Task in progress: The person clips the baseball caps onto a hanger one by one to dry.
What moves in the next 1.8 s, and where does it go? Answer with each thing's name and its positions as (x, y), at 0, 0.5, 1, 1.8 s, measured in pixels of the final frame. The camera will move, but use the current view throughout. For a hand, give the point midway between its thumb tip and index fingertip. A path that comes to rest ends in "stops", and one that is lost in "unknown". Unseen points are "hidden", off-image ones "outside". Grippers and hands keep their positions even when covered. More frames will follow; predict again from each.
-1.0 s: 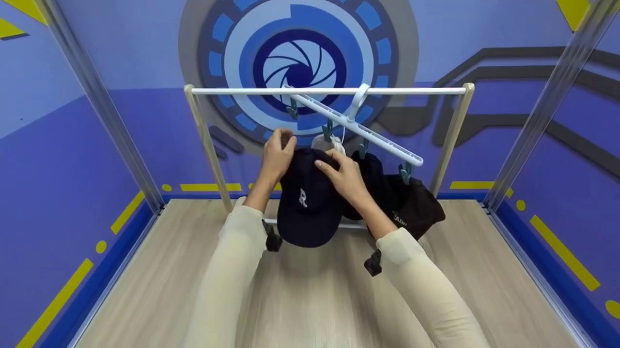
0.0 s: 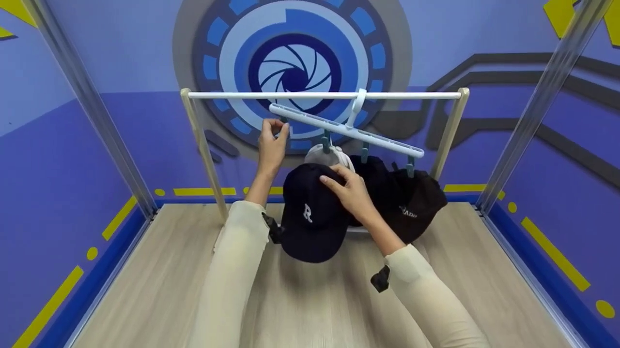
navy baseball cap with white letter logo: (314, 213) (308, 212) (307, 211) (302, 202)
left hand: (289, 129) (289, 134) (293, 142) (294, 145)
right hand: (327, 180) (320, 180) (319, 181) (312, 169)

